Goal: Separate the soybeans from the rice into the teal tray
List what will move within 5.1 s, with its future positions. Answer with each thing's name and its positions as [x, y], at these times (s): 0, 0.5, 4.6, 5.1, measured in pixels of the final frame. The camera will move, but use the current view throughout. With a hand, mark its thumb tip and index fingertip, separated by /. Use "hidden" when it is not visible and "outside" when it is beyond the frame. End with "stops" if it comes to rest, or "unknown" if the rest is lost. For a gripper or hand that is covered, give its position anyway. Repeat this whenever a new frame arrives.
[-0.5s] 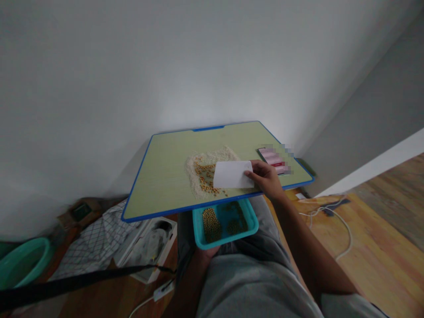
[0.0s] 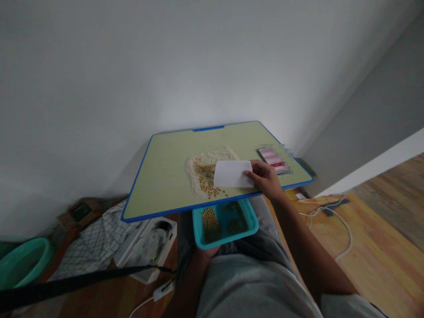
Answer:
white plastic scraper: [233, 174] [233, 175] [236, 180] [241, 179]
right hand: [244, 172]/[244, 167] [244, 173]/[244, 168] [244, 179]/[252, 174] [250, 176]/[257, 172]

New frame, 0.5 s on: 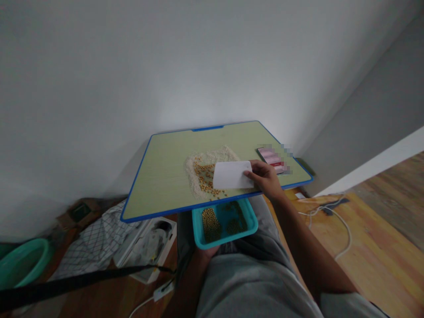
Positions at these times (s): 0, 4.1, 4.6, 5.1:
white plastic scraper: [233, 175] [236, 180] [240, 179] [243, 179]
right hand: [244, 173]/[244, 168] [244, 179]/[252, 174] [250, 176]/[257, 172] [254, 176]/[260, 172]

